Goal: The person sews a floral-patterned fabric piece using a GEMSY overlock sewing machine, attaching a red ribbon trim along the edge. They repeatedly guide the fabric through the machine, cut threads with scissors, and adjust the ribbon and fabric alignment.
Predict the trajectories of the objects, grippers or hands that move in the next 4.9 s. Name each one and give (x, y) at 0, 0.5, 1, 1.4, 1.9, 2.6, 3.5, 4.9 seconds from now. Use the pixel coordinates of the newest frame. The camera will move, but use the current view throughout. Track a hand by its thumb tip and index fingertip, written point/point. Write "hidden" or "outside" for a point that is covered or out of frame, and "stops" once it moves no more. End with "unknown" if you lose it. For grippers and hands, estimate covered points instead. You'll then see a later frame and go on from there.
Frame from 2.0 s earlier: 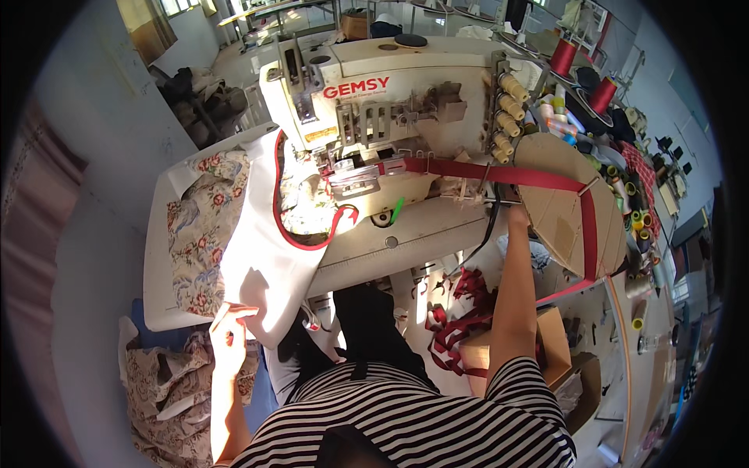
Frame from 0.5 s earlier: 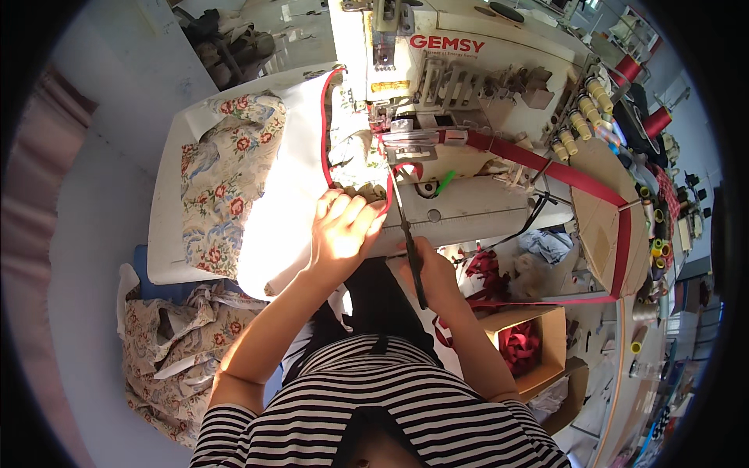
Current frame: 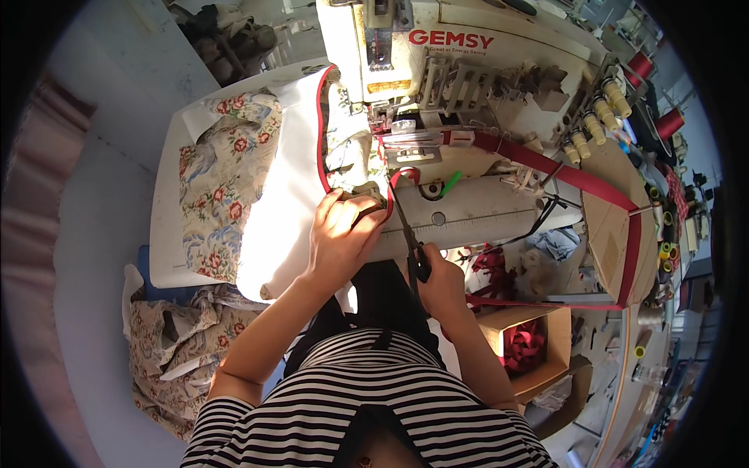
floral garment with white lining: (281, 193) (280, 189) (283, 189) (282, 187) (281, 181) (276, 180) (267, 186) (260, 173)
large black-handled scissors: (411, 240) (419, 255) (385, 292) (380, 291) (376, 288) (399, 274) (422, 206) (414, 236)
left hand: (377, 227)/(381, 215) (376, 225)/(380, 215) (387, 219)/(390, 213) (383, 203)/(385, 196) (371, 182)/(379, 167) (371, 172)/(372, 166) (345, 120)/(349, 109) (327, 87)/(318, 86)
right hand: (406, 264)/(418, 258) (403, 277)/(406, 281) (359, 285)/(361, 288) (357, 290)/(361, 294) (361, 295)/(366, 299) (392, 296)/(394, 295) (426, 232)/(443, 222) (405, 261)/(404, 268)

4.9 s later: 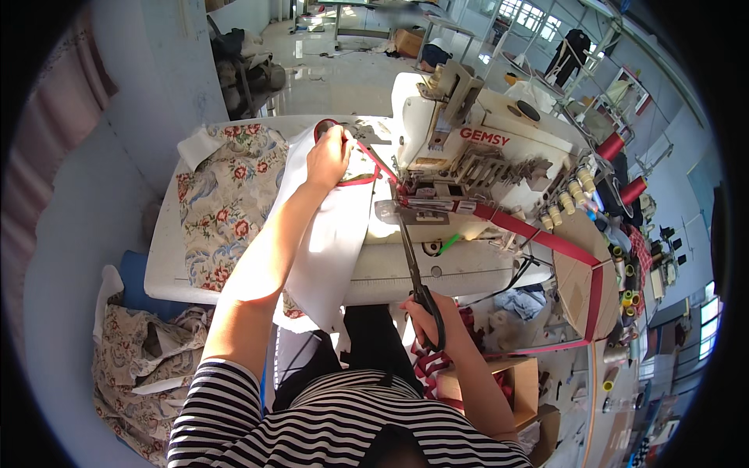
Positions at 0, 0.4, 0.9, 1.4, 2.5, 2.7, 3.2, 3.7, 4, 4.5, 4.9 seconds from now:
floral garment with white lining: (275, 208) (271, 205) (266, 208) (298, 223) stops
large black-handled scissors: (417, 283) (399, 243) (398, 216) (484, 355) (519, 242) hidden hidden hidden hidden hidden hidden
left hand: (352, 142)/(345, 140) (336, 141)/(328, 142) (318, 147)/(314, 148) (251, 168)/(267, 155) (282, 256)/(296, 252) (307, 266)/(321, 264) (374, 273)/(383, 268) (396, 246)/(399, 240) (410, 248)/(413, 244) (365, 269)/(373, 268) (250, 274)/(257, 264)
right hand: (408, 303)/(405, 310) (393, 261)/(380, 273) (389, 229)/(387, 248) (480, 346)/(481, 350) (525, 244)/(535, 245) (524, 250)/(535, 249) (431, 456)/(431, 453) outside outside (423, 443)/(424, 437) (432, 402)/(430, 399)

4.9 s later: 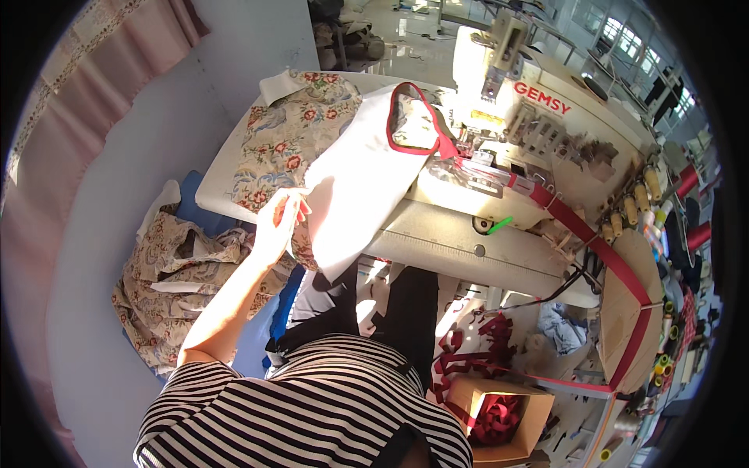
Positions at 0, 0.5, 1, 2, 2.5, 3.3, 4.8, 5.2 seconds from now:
floral garment with white lining: (337, 170) (323, 163) (326, 160) (283, 31) (351, 92) (296, 160) (343, 181) (311, 171)
left hand: (295, 200)/(305, 193) (241, 152)/(239, 140) (266, 167)/(266, 148) (229, 144)/(239, 133) (307, 135)/(321, 129) (211, 178)/(211, 175) (361, 188)/(373, 145) (295, 56)/(311, 47)
right hand: (436, 401)/(436, 397) (391, 225)/(394, 225) (399, 154)/(420, 129) unknown

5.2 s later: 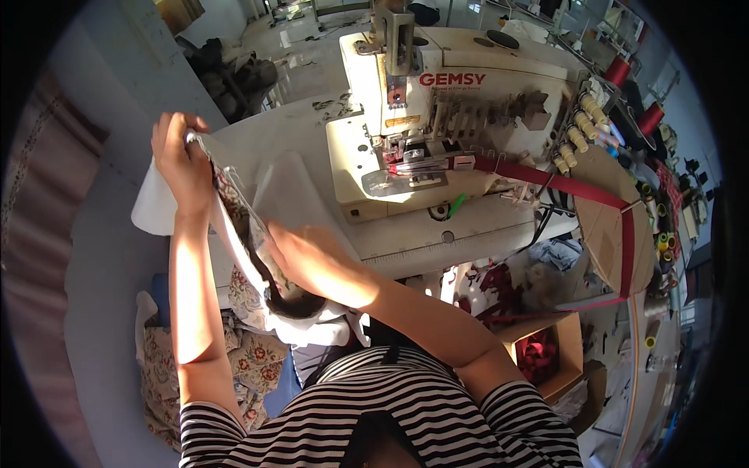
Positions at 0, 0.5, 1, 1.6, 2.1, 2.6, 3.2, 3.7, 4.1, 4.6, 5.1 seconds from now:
floral garment with white lining: (258, 240) (227, 159) (259, 212) (258, 211) (259, 211) (258, 210) (247, 216) (316, 239) (310, 246) (314, 246) (331, 249)
left hand: (187, 145)/(197, 130) (180, 208)/(198, 191) (244, 259)/(251, 235) (245, 258)/(250, 234) (245, 257)/(250, 234) (247, 256)/(251, 234) (210, 183)/(224, 144) (349, 160)/(350, 146) (354, 193)/(366, 179) (357, 192)/(370, 177) (375, 181)/(373, 172)
right hand: (272, 240)/(268, 222) (295, 217)/(284, 193) (324, 255)/(317, 234) (324, 257)/(317, 235) unknown

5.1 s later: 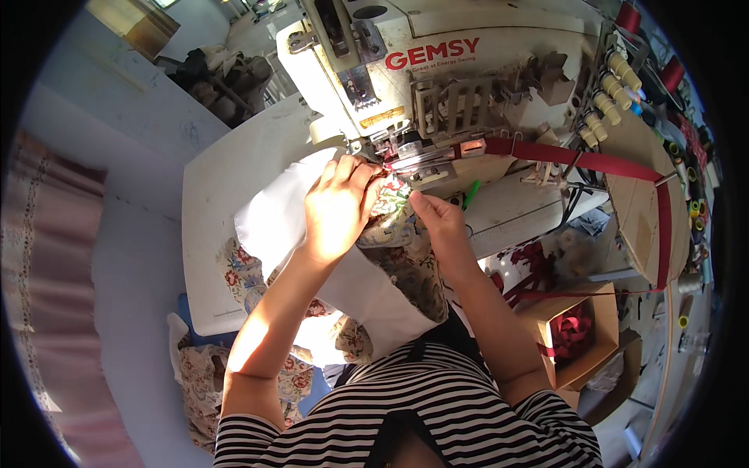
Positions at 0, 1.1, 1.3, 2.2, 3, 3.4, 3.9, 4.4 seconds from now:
floral garment with white lining: (339, 263) (345, 252) (341, 252) (319, 260) (318, 262) (315, 268) (319, 262) (325, 259)
small black thread snips: hidden hidden hidden hidden (527, 260) (541, 263) (569, 268) (617, 278)
black tether cord: (566, 213) (566, 213) (566, 213) (566, 213) (566, 223) (569, 247) (566, 265) (555, 235)
left hand: (378, 181)/(374, 171) (370, 174)/(364, 163) (368, 173)/(363, 160) (354, 192)/(358, 171) (351, 190)/(362, 164) (352, 194)/(361, 170) (345, 192)/(355, 168) (341, 191)/(351, 169)
right hand: (415, 191)/(405, 213) (410, 198)/(397, 208) (409, 204)/(398, 213) (361, 270)/(353, 249) (524, 265)/(527, 263) (518, 322)/(522, 320) (499, 352)/(500, 361) (603, 259)/(599, 252)

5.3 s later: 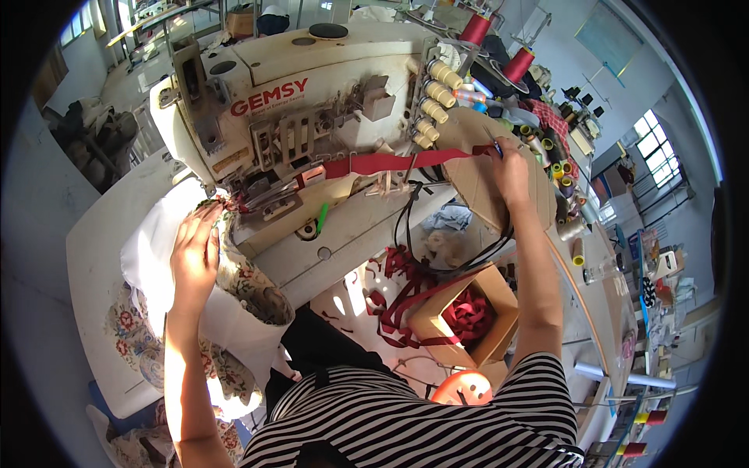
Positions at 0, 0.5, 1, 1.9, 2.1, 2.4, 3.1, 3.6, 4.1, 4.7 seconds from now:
floral garment with white lining: (199, 298) (193, 307) (189, 311) (187, 310) (187, 309) (186, 310) (188, 311) (188, 308) stops
small black thread snips: (495, 146) (343, 220) (277, 222) (274, 221) (272, 220) (271, 221) (273, 222) (282, 222) (277, 226) (280, 230)
long red ribbon trim: (451, 154) (433, 191) stops
black tether cord: (435, 269) (411, 212) (390, 241) stops
left hand: (211, 231)/(215, 210) (213, 234)/(218, 210) (217, 233)/(218, 210) (216, 232)/(218, 210) (216, 234)/(218, 210) (216, 233)/(218, 210) (216, 232)/(218, 210) (216, 228)/(217, 207) (213, 223)/(213, 203) (210, 217)/(199, 206)
right hand: (486, 151)/(485, 140) (348, 231)/(337, 226) (274, 230)/(277, 227) (270, 227)/(275, 226) (268, 229)/(274, 223) (268, 230)/(272, 221) (269, 230)/(272, 223) (286, 230)/(281, 232) (287, 238)/(280, 241) (277, 247)/(283, 228)

